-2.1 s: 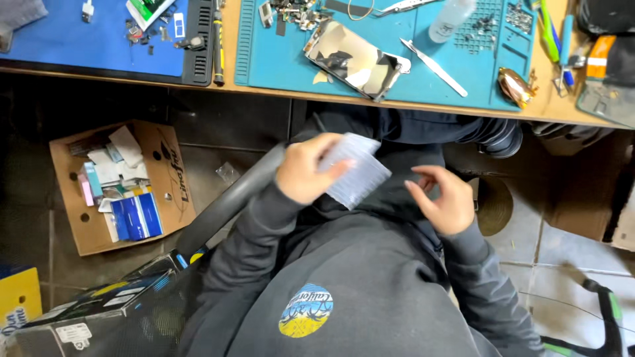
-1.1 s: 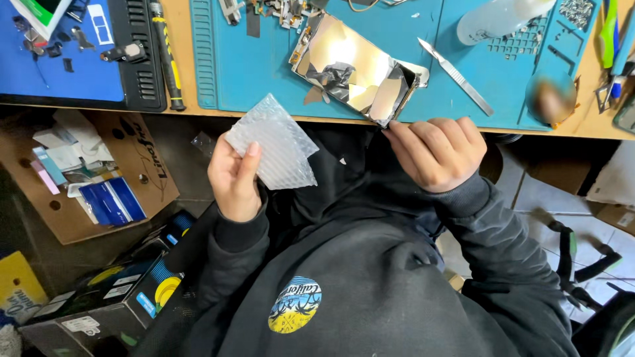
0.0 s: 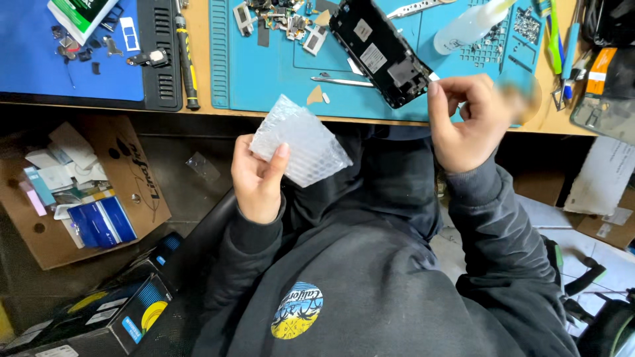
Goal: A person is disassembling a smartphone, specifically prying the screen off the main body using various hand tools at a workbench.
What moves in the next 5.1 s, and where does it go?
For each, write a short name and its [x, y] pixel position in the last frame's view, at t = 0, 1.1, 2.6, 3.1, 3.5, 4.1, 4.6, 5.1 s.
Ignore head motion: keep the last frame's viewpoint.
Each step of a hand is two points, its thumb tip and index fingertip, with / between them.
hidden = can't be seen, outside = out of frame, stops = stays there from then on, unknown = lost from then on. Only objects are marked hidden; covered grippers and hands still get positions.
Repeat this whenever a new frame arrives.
clear bubble wrap pouch: [303, 144] [330, 128] [262, 60] [262, 60] [262, 60] [262, 60] [272, 59] [260, 82]
smartphone screen assembly: [381, 52] [370, 80] [347, 76] [359, 70] stops
orange flex circuit board: hidden [423, 93] [370, 64] [382, 55] [370, 55] [403, 43] [457, 69] [537, 95]
left hand: [283, 147]/[269, 139] [333, 115]/[334, 109] [360, 94]/[355, 87] [330, 92]/[327, 92] [322, 98]/[321, 99] [347, 108]/[342, 97] [353, 106]/[344, 81] [280, 99]/[275, 79]
right hand: [433, 82]/[435, 88] [404, 130]/[407, 128] [378, 124]/[396, 127] [387, 127]/[388, 122] [401, 63]/[393, 47] [407, 66]/[404, 64] [486, 75]/[479, 69] [543, 118]/[543, 115]

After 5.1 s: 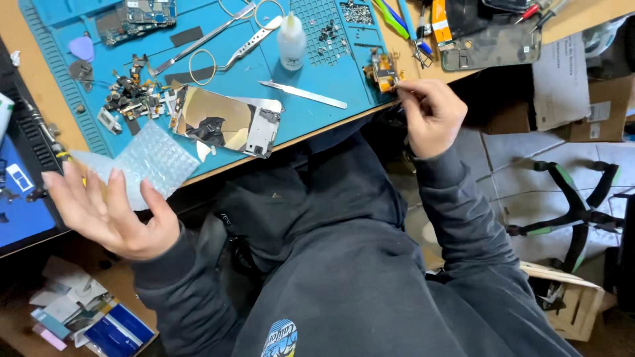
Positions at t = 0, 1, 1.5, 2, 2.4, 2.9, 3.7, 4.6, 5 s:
clear bubble wrap pouch: [147, 167] [153, 177] [147, 183] [149, 187] [136, 188] [155, 164] [95, 160] [101, 156] [94, 182]
flat metal pry tool: [260, 103] [260, 103] [260, 103] [260, 103] [260, 103] [260, 103] [260, 103] [249, 89] [278, 126]
left hand: [141, 184]/[120, 172] [98, 202]/[83, 187] [118, 184]/[113, 176] [101, 200]/[98, 186] [104, 194]/[74, 192] [127, 167]/[60, 171] [51, 196]/[54, 168] [115, 191]/[38, 162] [160, 202]/[133, 185]
right hand: [404, 85]/[401, 83] [403, 92]/[417, 88] [281, 156]/[285, 142] [251, 167]/[253, 142] [254, 169]/[246, 134] [254, 151]/[258, 131] [307, 101]/[309, 91] [290, 98]/[292, 95] [297, 128]/[299, 128]

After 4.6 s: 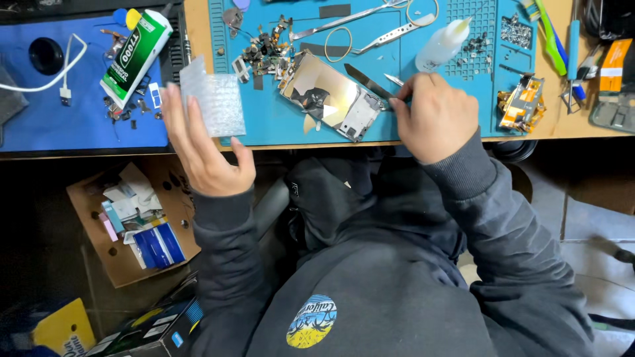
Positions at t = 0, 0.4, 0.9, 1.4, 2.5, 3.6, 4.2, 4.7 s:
clear bubble wrap pouch: [215, 101] [208, 122] [201, 129] stops
smartphone screen assembly: [331, 96] [331, 96] [331, 96] [331, 96] [334, 93] [343, 98] [356, 108] [359, 111]
flat metal pry tool: [368, 82] [391, 129] [366, 133] [359, 133] [354, 122] [357, 127] [366, 127] [366, 121]
left hand: [228, 138]/[190, 97] [267, 164]/[252, 142] [312, 134]/[302, 110] [298, 128]/[283, 96] [331, 103]/[322, 108] [341, 104]/[333, 113] [359, 117]/[350, 127] [366, 116]/[356, 121]
right hand: [403, 103]/[408, 100] [406, 137]/[409, 137] [391, 160]/[389, 155] [382, 161]/[378, 150] [387, 139]/[378, 131] [373, 148]/[361, 134] [383, 131]/[376, 128] [383, 133]/[382, 131]

